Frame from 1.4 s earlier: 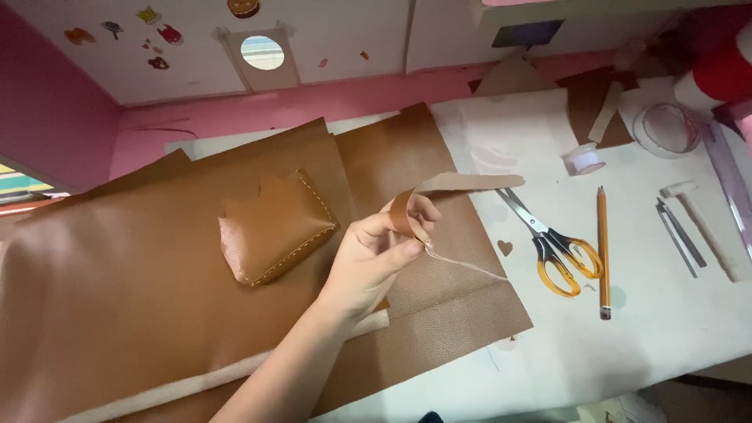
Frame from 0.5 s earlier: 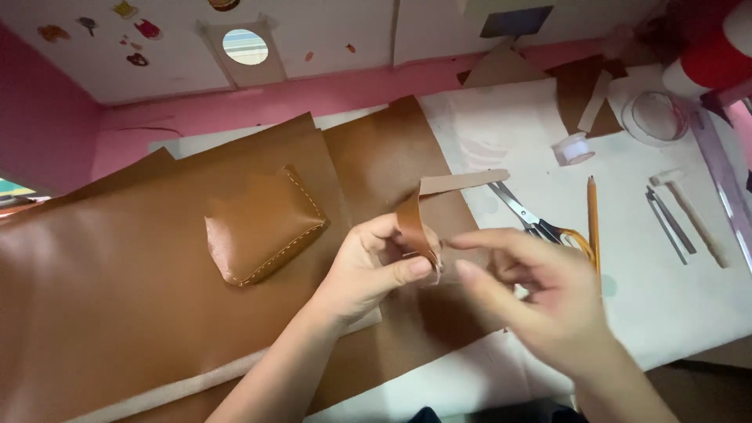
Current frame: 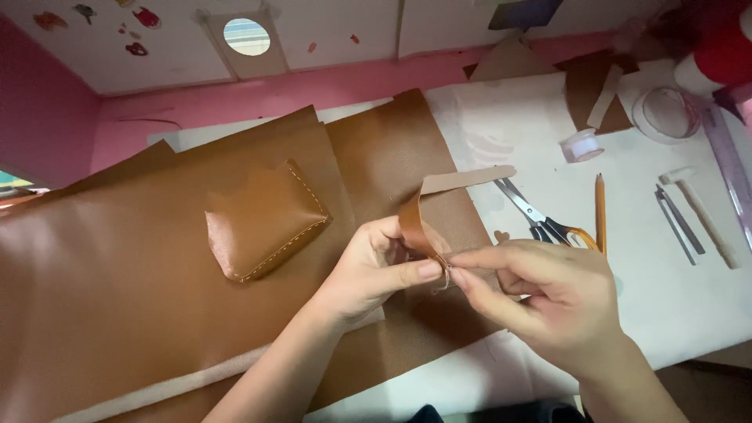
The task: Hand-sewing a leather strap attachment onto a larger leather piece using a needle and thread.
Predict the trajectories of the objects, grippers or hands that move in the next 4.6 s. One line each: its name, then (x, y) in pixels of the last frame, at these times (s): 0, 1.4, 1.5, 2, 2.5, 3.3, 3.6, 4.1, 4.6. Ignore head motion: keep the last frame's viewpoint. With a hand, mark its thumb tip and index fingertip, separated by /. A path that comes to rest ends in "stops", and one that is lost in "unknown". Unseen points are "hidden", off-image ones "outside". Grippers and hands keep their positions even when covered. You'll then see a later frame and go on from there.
needle with white thread: (447, 275) (454, 268) (454, 267) (452, 263) (445, 262) stops
left hand: (437, 271)/(441, 254) (438, 276)/(440, 269) (435, 275)/(441, 267) (430, 272)/(427, 265) stops
right hand: (460, 275)/(456, 264) (475, 263)/(473, 250) (484, 259)/(477, 242) (483, 258)/(485, 248) (486, 246)/(487, 243) (467, 256)/(461, 243) (480, 245)/(471, 225) (476, 250)/(478, 242) (457, 259)/(460, 246)

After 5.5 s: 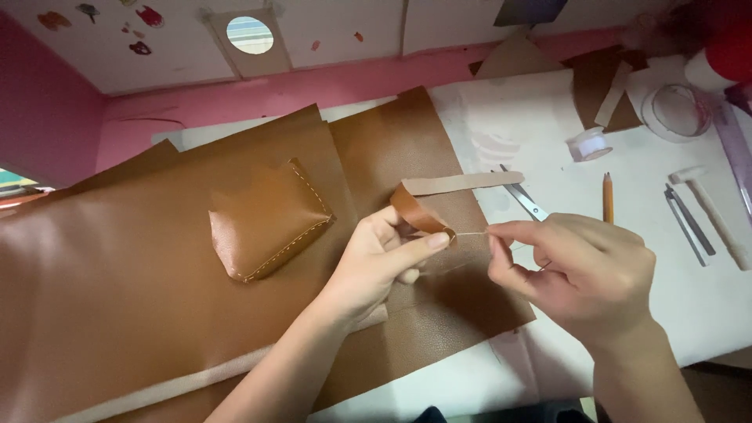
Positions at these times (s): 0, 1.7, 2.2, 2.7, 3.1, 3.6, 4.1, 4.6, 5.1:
narrow brown leather strap: (405, 193) (388, 187) (385, 187) (369, 178) (382, 186) (388, 187) (376, 200) (369, 205) (371, 205)
needle with white thread: (471, 235) hidden hidden (455, 234) (440, 243) (449, 246) (450, 236) (449, 231) (453, 236)
left hand: (445, 238)/(442, 223) (409, 206)/(403, 203) (403, 200)/(397, 200) (416, 213)/(411, 204) (431, 240)/(428, 240) (438, 247)/(434, 245) (431, 238)/(434, 242) (426, 232)/(434, 240) (418, 241)/(437, 245)

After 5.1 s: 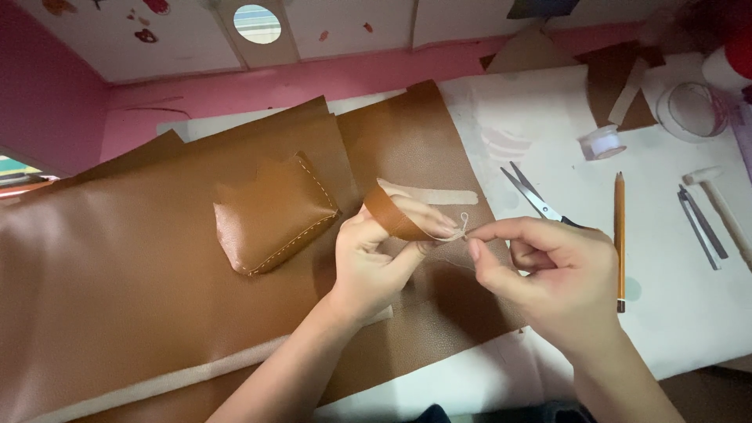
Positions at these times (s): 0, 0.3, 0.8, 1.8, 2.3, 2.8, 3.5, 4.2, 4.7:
narrow brown leather strap: (381, 197) (378, 198) (373, 197) (331, 193) (327, 178) (358, 185) (375, 229) (430, 245) (421, 246)
needle with white thread: (464, 231) (463, 237) (463, 252) (451, 246) (457, 187) (447, 212) (476, 232) (476, 251) (473, 247)
left hand: (428, 236)/(448, 240) (431, 227)/(444, 237) (434, 224)/(438, 236) (385, 190)/(380, 189) (370, 180)/(361, 180) (407, 196)/(398, 184) (465, 240)/(459, 230) (464, 257)/(459, 266) (464, 250)/(458, 257)
right hand: (475, 246)/(478, 243) (477, 253)/(481, 250) (480, 277)/(481, 275) (494, 334)/(495, 343) outside outside/(736, 272) (486, 232)/(490, 225) (485, 258)/(486, 264) (480, 253)/(481, 254)

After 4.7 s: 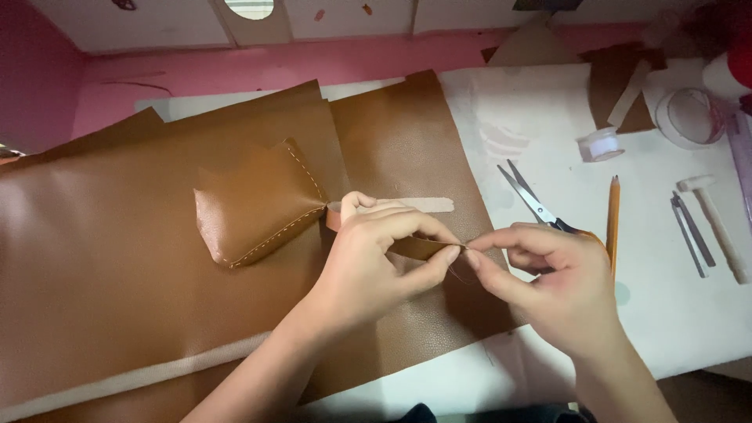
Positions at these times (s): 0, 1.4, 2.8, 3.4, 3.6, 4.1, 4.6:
narrow brown leather strap: (411, 247) (422, 197) (409, 199) (404, 202) (402, 203) (399, 205) (390, 207)
needle with white thread: (464, 249) (480, 261) (467, 256) (470, 255) (471, 254) (472, 261) (469, 251)
left hand: (455, 253)/(449, 260) (457, 252)/(457, 244) (445, 253)/(458, 259) (443, 253)/(455, 257) (447, 256)/(457, 257) (438, 253)/(459, 261) (431, 255)/(454, 252)
right hand: (472, 256)/(473, 257) (503, 287)/(500, 268) (486, 283)/(486, 262) (483, 273)/(484, 260) (481, 276)/(481, 256) (484, 275)/(483, 267) (476, 268)/(473, 260)

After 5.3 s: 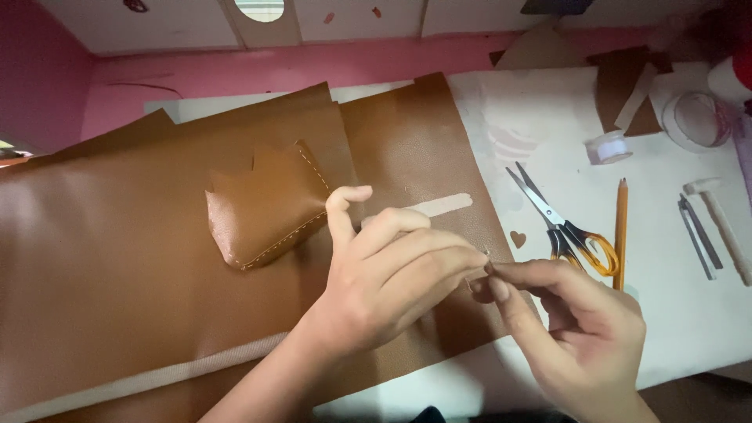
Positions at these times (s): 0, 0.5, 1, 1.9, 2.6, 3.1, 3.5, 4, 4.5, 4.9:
narrow brown leather strap: (432, 208) (441, 211) (459, 216) (450, 218) (450, 218) (452, 215) (446, 217) (447, 215) (440, 219) (439, 217)
needle with white thread: (485, 263) (480, 256) (466, 238) (486, 255) (487, 243) (490, 225) (528, 220) (543, 236) (507, 300) (487, 320)
left hand: (465, 253)/(474, 254) (462, 241)/(470, 240) (429, 218)/(444, 220) (457, 245)/(474, 259) (468, 251)/(472, 259) (471, 252)/(471, 259) (476, 286)/(468, 279) (476, 300)/(464, 295) (476, 327)/(466, 320) (472, 321)/(467, 313)
right hand: (495, 287)/(495, 275) (493, 291)/(488, 272) (592, 354)/(547, 305) (491, 238)/(487, 241) (490, 220)/(480, 232) (494, 208)/(487, 214) (595, 157)/(583, 161) (670, 152)/(663, 159) (640, 221)/(622, 219) (501, 321)/(489, 317)

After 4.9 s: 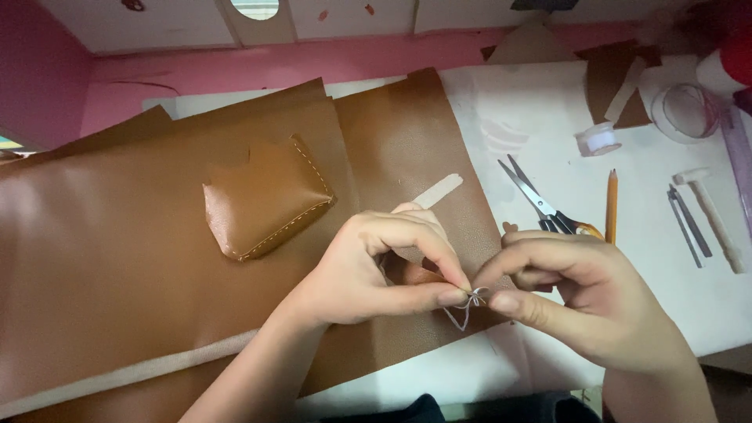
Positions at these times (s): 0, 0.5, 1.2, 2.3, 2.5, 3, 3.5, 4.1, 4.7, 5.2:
narrow brown leather strap: (428, 199) (430, 198) (428, 203) (428, 199) (429, 200) (423, 201) (425, 201) (416, 208) stops
needle with white thread: (476, 298) (487, 260) (460, 247) (463, 234) (463, 243) (473, 280) (478, 264) (481, 246) (492, 241) (492, 297)
left hand: (461, 297)/(455, 290) (468, 299)/(462, 288) (454, 241)/(445, 242) (454, 232)/(443, 235) (452, 241)/(447, 238) (466, 273)/(463, 263) (466, 281)/(463, 270) (474, 298)/(472, 287) (480, 310)/(479, 299) (474, 307)/(474, 296)
right hand: (489, 298)/(478, 296) (507, 225)/(502, 225) (441, 279)/(469, 258) (457, 371)/(463, 316) (542, 223)/(534, 200) (477, 256)/(471, 249) (491, 227)/(486, 230) (483, 182)/(484, 181) (496, 159)/(497, 162) (569, 181)/(567, 120)

